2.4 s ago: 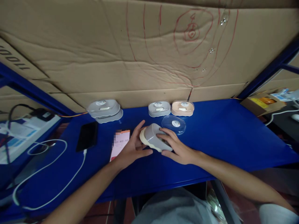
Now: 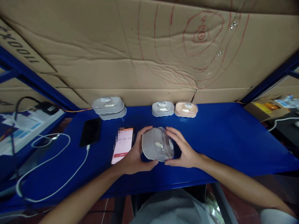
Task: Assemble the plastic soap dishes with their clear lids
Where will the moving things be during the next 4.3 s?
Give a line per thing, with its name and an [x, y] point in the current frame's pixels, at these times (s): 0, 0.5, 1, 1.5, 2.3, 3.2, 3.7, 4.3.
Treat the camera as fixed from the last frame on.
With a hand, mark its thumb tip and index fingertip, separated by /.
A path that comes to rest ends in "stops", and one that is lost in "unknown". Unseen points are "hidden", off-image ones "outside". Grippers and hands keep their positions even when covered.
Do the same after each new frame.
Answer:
gray soap dish shell: [155, 144] [152, 148] [158, 147] [201, 133] [193, 110] stops
clear lid with sticker: [163, 144] [162, 146] [165, 144] [202, 130] [194, 108] stops
gray soap dish shell: [163, 110] [163, 110] [163, 110] [163, 110] [164, 135] [163, 138] [166, 127] [160, 136]
clear lid with sticker: [163, 106] [163, 106] [163, 106] [163, 106] [165, 132] [175, 122] [180, 122] [180, 122]
cream soap dish base tray: hidden hidden hidden hidden hidden [163, 137] [156, 140] [151, 141]
left hand: [158, 161]/[151, 128] [158, 165]/[154, 131] [160, 164]/[154, 131] [162, 125]/[161, 110] [160, 147]/[157, 126] [159, 145]/[155, 126] [151, 138]/[146, 119] [150, 141]/[147, 122]
right hand: [165, 166]/[166, 132] [166, 168]/[165, 135] [166, 166]/[162, 133] [206, 141]/[202, 126] [169, 145]/[165, 125] [176, 129]/[172, 121] [176, 132]/[165, 127] [166, 152]/[163, 129]

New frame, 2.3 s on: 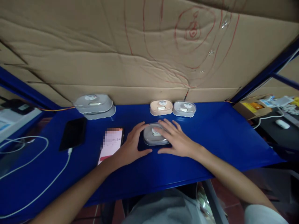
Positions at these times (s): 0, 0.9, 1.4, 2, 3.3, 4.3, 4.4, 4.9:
gray soap dish shell: [156, 135] [154, 138] [158, 127] [151, 137] [147, 139] [194, 136] [201, 131] [200, 113]
clear lid with sticker: [157, 132] [167, 122] [172, 122] [172, 122] [154, 129] [195, 133] [202, 128] [201, 111]
cream soap dish base tray: hidden [155, 138] [147, 142] [141, 142] [148, 138] hidden hidden hidden
peach soap dish shell: [161, 108] [161, 108] [161, 108] [161, 108] [161, 108] [164, 109] [164, 108] [157, 140]
clear lid with sticker: [162, 105] [162, 105] [162, 105] [162, 105] [162, 105] [164, 105] [164, 105] [158, 137]
left hand: [152, 148]/[148, 126] [150, 147]/[146, 126] [140, 140]/[137, 119] [139, 143]/[137, 123] [148, 145]/[139, 124] [164, 123]/[164, 107] [166, 117]/[165, 105] [152, 149]/[158, 136]
right hand: [161, 145]/[157, 125] [168, 129]/[164, 120] [167, 132]/[156, 127] [156, 154]/[154, 129] [163, 141]/[157, 125] [196, 147]/[192, 132] [206, 139]/[204, 126] [202, 118]/[202, 109]

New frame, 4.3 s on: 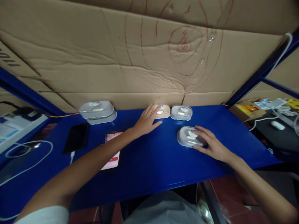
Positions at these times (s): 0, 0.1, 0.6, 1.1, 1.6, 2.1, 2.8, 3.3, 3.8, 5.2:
gray soap dish shell: [191, 138] [198, 132] [197, 116] [179, 114] stops
clear lid with sticker: [192, 134] [198, 130] [197, 113] [179, 110] stops
peach soap dish shell: [162, 112] [162, 111] [155, 142] [153, 146] [154, 149] [154, 148] [159, 130] [180, 142] [161, 124] [141, 134]
clear lid with sticker: [162, 109] [162, 108] [156, 139] [153, 143] [162, 130] [163, 126] [163, 125] [163, 125] hidden [160, 127]
cream soap dish base tray: hidden hidden hidden hidden [155, 149] [154, 147] [149, 146] [148, 150] [146, 136] [142, 134]
left hand: [163, 125]/[161, 110] [164, 120]/[163, 108] [150, 150]/[156, 138] [151, 157]/[152, 134] [151, 162]/[148, 129] [152, 160]/[149, 132] [148, 158]/[145, 127] [142, 164]/[149, 137] [145, 146]/[136, 121] [135, 136]/[134, 116]
right hand: [193, 149]/[189, 133] [203, 140]/[201, 127] [200, 120]/[199, 111] [157, 161]/[150, 136] [162, 138]/[162, 124] [166, 133]/[163, 123] [166, 142]/[159, 132] [182, 154]/[177, 137] [162, 130]/[160, 117] [158, 136]/[159, 122]

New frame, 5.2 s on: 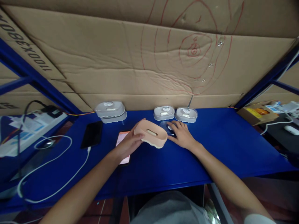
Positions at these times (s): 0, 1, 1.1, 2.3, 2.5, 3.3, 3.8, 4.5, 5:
peach soap dish shell: [151, 134] [152, 137] [153, 137] [154, 137] [153, 137] [155, 138] [155, 137] [163, 136] [167, 137]
clear lid with sticker: [168, 128] [157, 136] [158, 136] [159, 135] [159, 136] [159, 136] [159, 135] [166, 133] [168, 134]
left hand: [146, 134]/[144, 117] [154, 147]/[152, 125] [154, 147]/[151, 125] [154, 144]/[152, 125] [153, 144]/[150, 123] [156, 149]/[153, 126] [153, 144]/[152, 127] [141, 127]/[141, 120] [126, 117]/[124, 117]
right hand: [166, 136]/[166, 124] [158, 147]/[160, 127] [157, 149]/[160, 128] [157, 149]/[159, 127] [158, 150]/[159, 128] [157, 152]/[156, 130] [158, 154]/[158, 128] [167, 150]/[163, 128] [177, 135]/[175, 118]

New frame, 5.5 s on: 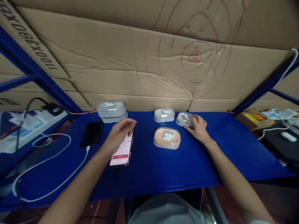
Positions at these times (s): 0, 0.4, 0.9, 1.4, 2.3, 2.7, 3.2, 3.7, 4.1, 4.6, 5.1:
gray soap dish shell: [164, 116] [164, 116] [164, 116] [160, 129] [162, 141] [159, 134] [155, 129] [166, 129] [186, 127] [192, 130] [202, 131]
clear lid with sticker: [164, 113] [164, 113] [164, 113] [161, 125] [164, 138] [168, 129] [171, 127] [171, 128] stops
cream soap dish base tray: hidden hidden hidden hidden hidden hidden hidden [163, 141] [157, 142] [157, 142] [158, 145]
gray soap dish shell: [186, 121] [185, 120] [175, 115] stops
clear lid with sticker: [186, 118] [185, 117] [174, 112] stops
peach soap dish shell: [167, 139] [171, 139] [196, 132] [199, 118] stops
clear lid with sticker: [167, 136] [172, 135] [196, 130] [199, 116] [197, 114] stops
left hand: [136, 123]/[136, 123] [163, 151]/[174, 144] [190, 142]/[196, 130] [157, 137]/[164, 130] [159, 149]/[161, 131] [158, 137]/[151, 122] [149, 124]/[145, 118] [159, 148]/[156, 121] [148, 151]/[158, 135] [150, 153]/[158, 137] [151, 155]/[159, 133]
right hand: [185, 125]/[187, 117] [185, 125]/[186, 116] [196, 132]/[191, 125] [199, 121]/[196, 116] [165, 152]/[162, 131] [170, 138]/[168, 124] [172, 137]/[169, 123] [179, 129]/[169, 128] [192, 129]/[190, 124] [194, 125]/[188, 123] [179, 133]/[178, 123]

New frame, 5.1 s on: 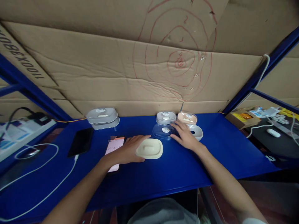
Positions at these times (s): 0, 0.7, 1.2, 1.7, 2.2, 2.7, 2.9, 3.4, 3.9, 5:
gray soap dish shell: [194, 132] [194, 132] [194, 132] [194, 132] [194, 132] [189, 138] [188, 140] [174, 149] [158, 142] [143, 134]
clear lid with sticker: [164, 131] [168, 129] [153, 137] [154, 139] [160, 130] [165, 131] [165, 131] [165, 131] [165, 131] [165, 134]
cream soap dish base tray: [150, 149] [149, 134] [152, 140] [153, 142] [152, 143] [146, 136] [148, 130] [151, 138] [150, 140] [143, 132]
left hand: [143, 159]/[151, 137] [147, 138]/[139, 122] [152, 143]/[144, 126] [155, 151]/[149, 127] [151, 153]/[149, 133] [145, 137]/[143, 133] [144, 133]/[144, 130] [153, 148]/[150, 131] [155, 148]/[153, 128] [135, 125]/[143, 124]
right hand: [171, 135]/[170, 125] [171, 129]/[169, 124] [161, 147]/[155, 136] [163, 148]/[155, 138] [165, 138]/[162, 130] unknown

